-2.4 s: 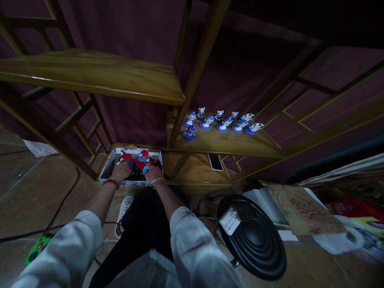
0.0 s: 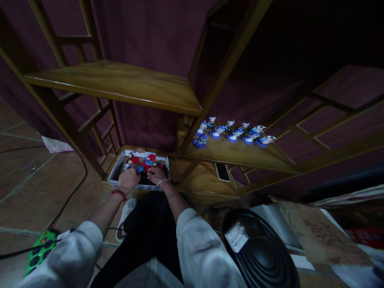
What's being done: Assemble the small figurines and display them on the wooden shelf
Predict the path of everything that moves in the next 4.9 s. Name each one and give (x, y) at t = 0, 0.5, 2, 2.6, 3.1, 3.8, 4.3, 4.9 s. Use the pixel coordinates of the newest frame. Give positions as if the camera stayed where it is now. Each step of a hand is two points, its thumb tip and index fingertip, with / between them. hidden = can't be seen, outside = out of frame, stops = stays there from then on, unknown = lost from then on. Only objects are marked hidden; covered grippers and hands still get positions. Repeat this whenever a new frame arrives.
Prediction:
light blue round base: (140, 169) (140, 168) (140, 167) (140, 167) (139, 168) (138, 167) (133, 166) (132, 164)
left hand: (139, 174)/(136, 171) (137, 174)/(136, 174) (138, 174)/(137, 174) (137, 174)/(137, 174) (138, 174)/(137, 174) (134, 173)/(133, 171) (132, 170)/(129, 166) (130, 165)/(129, 163)
right hand: (148, 174)/(146, 172) (149, 170)/(145, 168) (150, 165)/(146, 162) (148, 168)/(143, 164) (147, 169)/(142, 164) (147, 168)/(145, 162) (148, 166)/(144, 164) (156, 166)/(152, 165)

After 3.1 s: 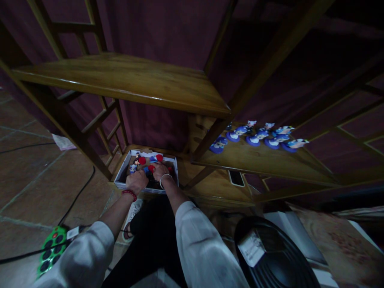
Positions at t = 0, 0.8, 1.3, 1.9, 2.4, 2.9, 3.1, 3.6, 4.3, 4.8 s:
light blue round base: (146, 170) (145, 170) (139, 168) (139, 165) (143, 167) (145, 170) (146, 171) (146, 169) hidden hidden
left hand: (145, 177)/(143, 176) (141, 176)/(140, 173) (139, 172)/(135, 167) (137, 167)/(136, 164) (141, 168)/(139, 165) (145, 174)/(143, 172) (146, 177)/(145, 176) stops
right hand: (154, 171)/(149, 166) (154, 170)/(152, 164) (155, 168)/(151, 166) (163, 168)/(159, 167) (166, 179)/(164, 178) (163, 176)/(161, 177) (164, 169)/(160, 169) (157, 169)/(154, 167) (139, 165)/(136, 166) unknown

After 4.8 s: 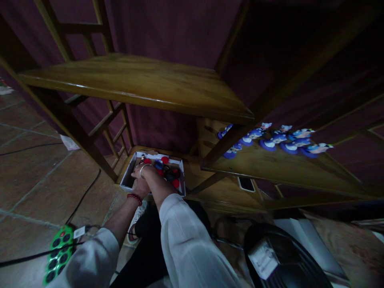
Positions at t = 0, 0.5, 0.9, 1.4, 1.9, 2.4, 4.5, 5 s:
white and blue duck figurine: (140, 166) (143, 162) (155, 167) (158, 171) (163, 176) (168, 179) (176, 175) (177, 174)
light blue round base: hidden hidden hidden hidden hidden (157, 176) (148, 165) (142, 172)

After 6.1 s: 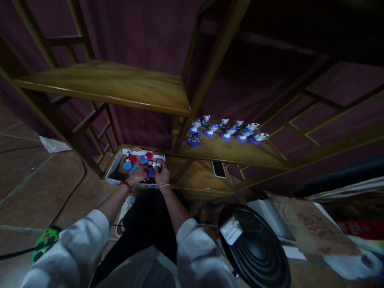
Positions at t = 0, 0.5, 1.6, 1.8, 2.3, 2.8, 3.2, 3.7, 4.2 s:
purple round base: (151, 172) (149, 170) (147, 166) (147, 166) (147, 165) (147, 167) stops
left hand: (148, 172)/(152, 172) (146, 169)/(150, 168) (146, 166)/(148, 163) (146, 167)/(148, 164) (147, 166)/(147, 164) (148, 166)/(148, 165) stops
right hand: (157, 166)/(157, 161) (155, 167)/(155, 161) (153, 168)/(153, 162) (153, 168)/(153, 162) (152, 168)/(153, 163) (153, 168)/(153, 163) (153, 167)/(152, 162) (152, 167)/(151, 163) (152, 167)/(149, 163)

